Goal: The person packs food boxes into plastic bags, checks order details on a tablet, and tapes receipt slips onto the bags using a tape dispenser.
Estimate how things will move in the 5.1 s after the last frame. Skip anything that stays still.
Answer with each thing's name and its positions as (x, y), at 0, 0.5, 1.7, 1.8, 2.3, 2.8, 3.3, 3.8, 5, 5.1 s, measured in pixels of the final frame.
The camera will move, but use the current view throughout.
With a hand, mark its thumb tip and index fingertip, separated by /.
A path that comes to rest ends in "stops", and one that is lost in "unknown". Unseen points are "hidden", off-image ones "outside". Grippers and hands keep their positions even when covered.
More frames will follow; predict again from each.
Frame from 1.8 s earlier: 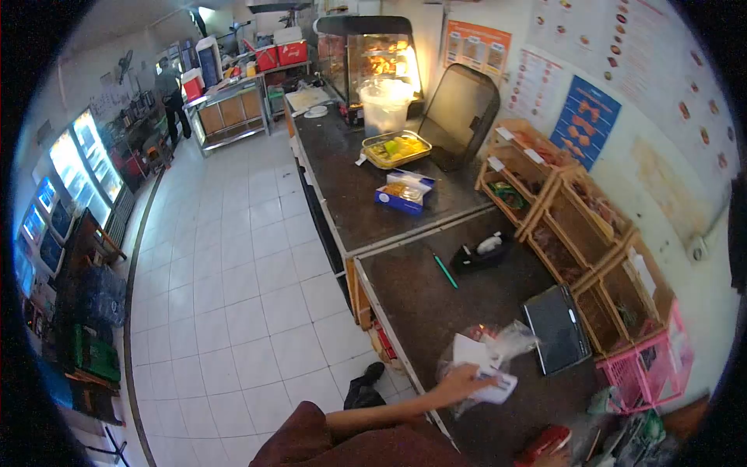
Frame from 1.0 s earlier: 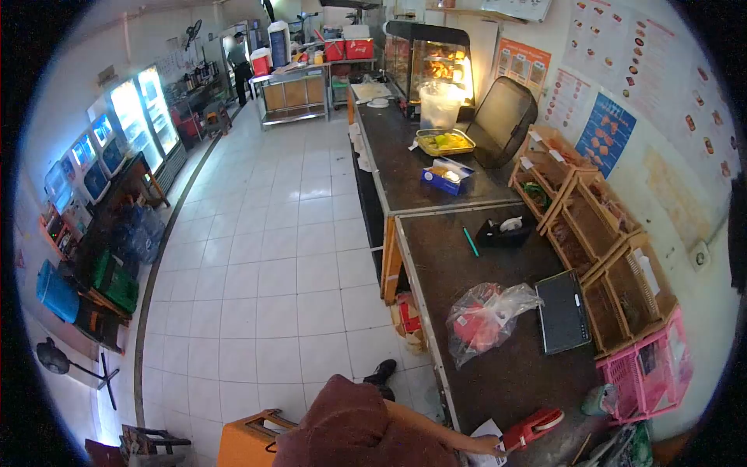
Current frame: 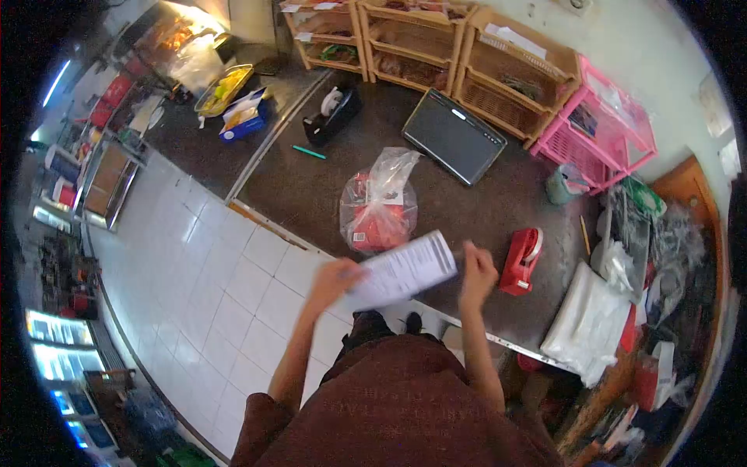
clear bag with red food box: (378, 208) (378, 208) (378, 208) (378, 208) (378, 208) (550, 356) (629, 384) stops
white receipt slip: (403, 271) (368, 219) (365, 216) (365, 216) (371, 218) (545, 341) (623, 373) stops
strip of clear tape: hidden hidden (449, 293) (413, 254) hidden hidden hidden hidden hidden hidden
clear plastic bag: hidden hidden hidden hidden hidden hidden hidden (594, 326) (670, 339) (648, 342)
left hand: (364, 274)/(359, 276) (335, 201)/(333, 193) (452, 266)/(455, 268) (405, 230)/(410, 231) (378, 186)/(374, 165) (563, 350)/(584, 340) (568, 324)/(575, 314) (551, 322)/(556, 315) (577, 358)/(585, 343) (592, 338)/(598, 325)
right hand: (469, 246)/(467, 251) (531, 277)/(538, 279) (449, 330)/(450, 337) (421, 292)/(424, 304) (418, 274)/(425, 283) (587, 357)/(584, 351) (639, 375)/(642, 376) (593, 341)/(596, 336) (701, 328)/(692, 322) (691, 340)/(684, 327)

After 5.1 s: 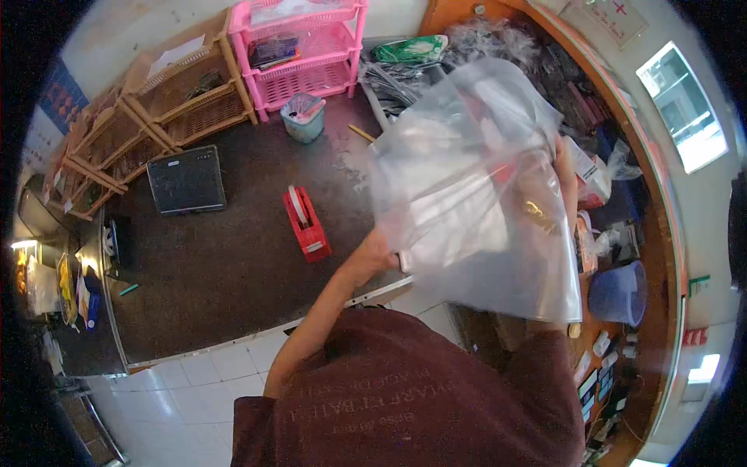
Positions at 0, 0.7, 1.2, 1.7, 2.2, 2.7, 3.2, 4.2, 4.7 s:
clear plastic bag: (479, 193) (422, 222) (376, 247) (362, 245) (367, 238) (265, 241) (219, 274) (127, 329) (127, 329)
left hand: (400, 248)/(407, 221) (357, 225)/(364, 225) (387, 239)/(386, 246) (346, 237)/(344, 217) (216, 255)/(201, 252) (210, 263)/(206, 244) (170, 334)/(162, 320) (82, 349)/(85, 345) (77, 320)/(82, 316)
right hand: (550, 136)/(517, 133) (498, 179)/(490, 192) (396, 246)/(395, 247) (388, 268)/(410, 246) (486, 215)/(498, 236) (444, 172)/(444, 167) (212, 244)/(211, 246) (67, 290)/(76, 289) (88, 298)/(93, 292)

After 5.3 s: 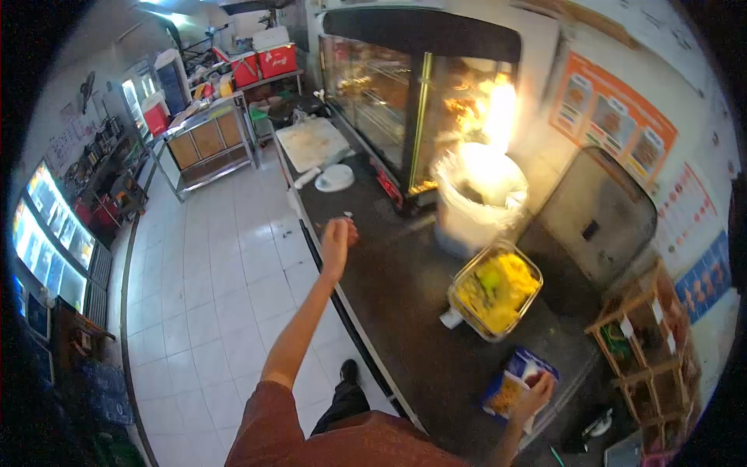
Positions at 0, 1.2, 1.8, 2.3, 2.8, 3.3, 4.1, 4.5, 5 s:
white receipt slip with QR code: hidden hidden (271, 160) (318, 379) (475, 462) outside outside stops
green pen: (557, 455) (557, 455) (557, 455) (557, 455) (557, 455) (557, 466) outside outside (547, 450)

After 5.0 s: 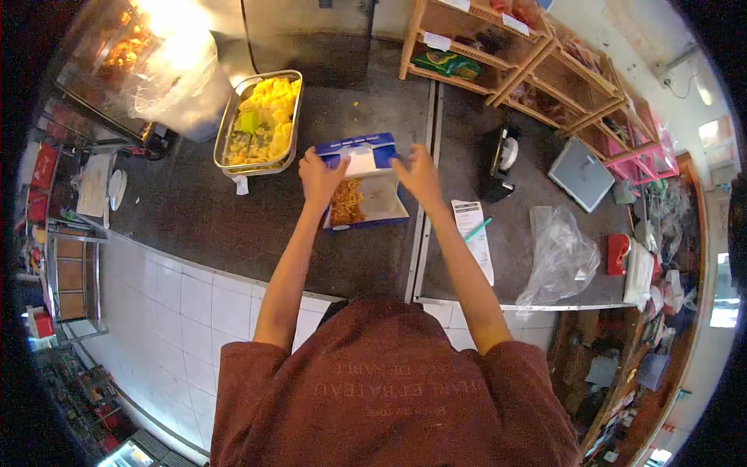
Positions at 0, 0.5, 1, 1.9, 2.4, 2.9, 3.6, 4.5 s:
blue food box: (363, 183) (360, 178) (363, 213) (361, 208) (360, 209) (384, 214) (473, 256) (526, 275)
left hand: (343, 163)/(314, 150) (310, 166)/(284, 137) (319, 234)/(331, 217) (360, 219)/(317, 209) (357, 221)/(316, 210) (367, 220)/(368, 218) (444, 254)/(462, 267) (546, 308)/(542, 295)
right hand: (397, 164)/(417, 147) (403, 161)/(408, 130) (404, 222)/(401, 203) (507, 185)/(502, 200) (429, 205)/(423, 207) (447, 213)/(437, 219) (473, 283)/(485, 290) (585, 212)/(586, 202)

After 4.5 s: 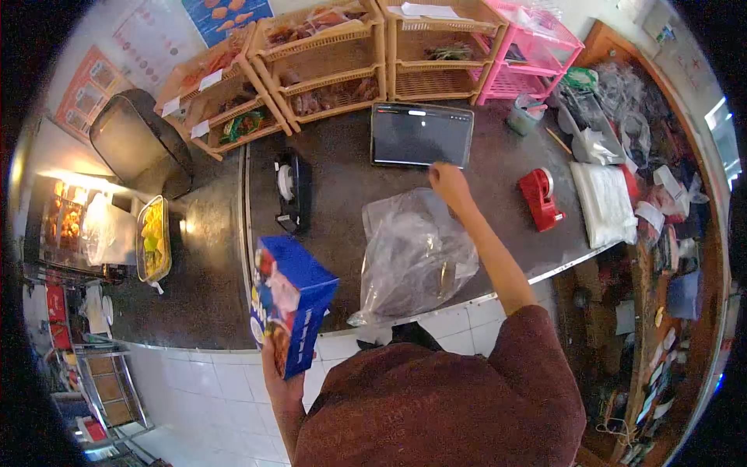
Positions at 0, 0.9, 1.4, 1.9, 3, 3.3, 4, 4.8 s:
clear plastic bag: (414, 255) (409, 256) (389, 271) (404, 263) (382, 234) (375, 242) (340, 272) (333, 254)
blue food box: (292, 304) (434, 340) (386, 273) (403, 251) (378, 231) (366, 238) (320, 258) (341, 258)
left hand: (264, 341)/(281, 326) (359, 319)/(354, 315) (339, 346)/(335, 335) (361, 321)/(350, 302) (381, 300)/(372, 287) (379, 305)/(385, 295) (320, 330)/(330, 328) (229, 279)/(225, 266)
right hand: (428, 179)/(429, 165) (465, 306)/(451, 305) (436, 273)/(414, 257) (444, 246)/(443, 240) (414, 202)/(392, 207) (400, 201)/(376, 210) (342, 232)/(347, 232) (401, 154)/(400, 174)

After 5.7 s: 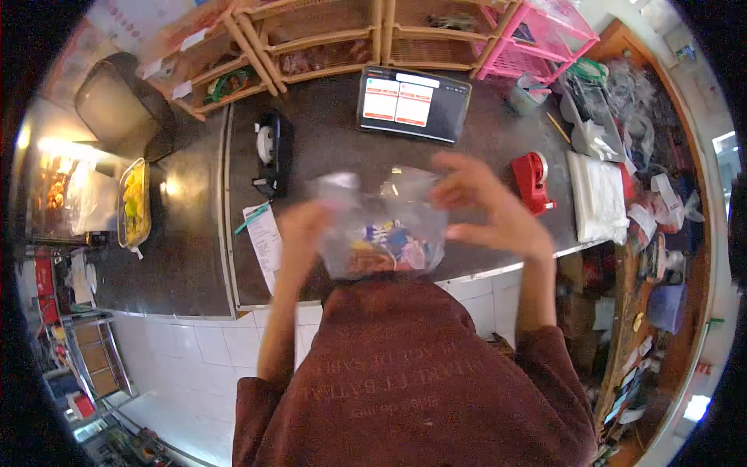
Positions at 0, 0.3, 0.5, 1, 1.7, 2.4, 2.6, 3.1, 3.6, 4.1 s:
clear plastic bag: (381, 228) (357, 223) (371, 216) (361, 227) (429, 232) (434, 195) (425, 203) (437, 196) (427, 204) (419, 206)
blue food box: (385, 248) (425, 228) stops
left hand: (331, 219)/(333, 204) (314, 244)/(292, 193) (358, 243)/(356, 217) (379, 254)/(353, 225) (431, 240)/(425, 211) (429, 206)/(431, 209) (417, 220)/(421, 222) (435, 217)/(437, 208) (425, 220)/(423, 213) (410, 220)/(403, 209)
right hand: (444, 238)/(441, 175) (455, 270)/(464, 191) (386, 261)/(384, 196) (344, 228)/(353, 203) (440, 227)/(434, 202) (525, 85)/(526, 86) (514, 76)/(521, 83) (501, 100)/(500, 103) (438, 214)/(435, 205) (438, 229)/(425, 213)

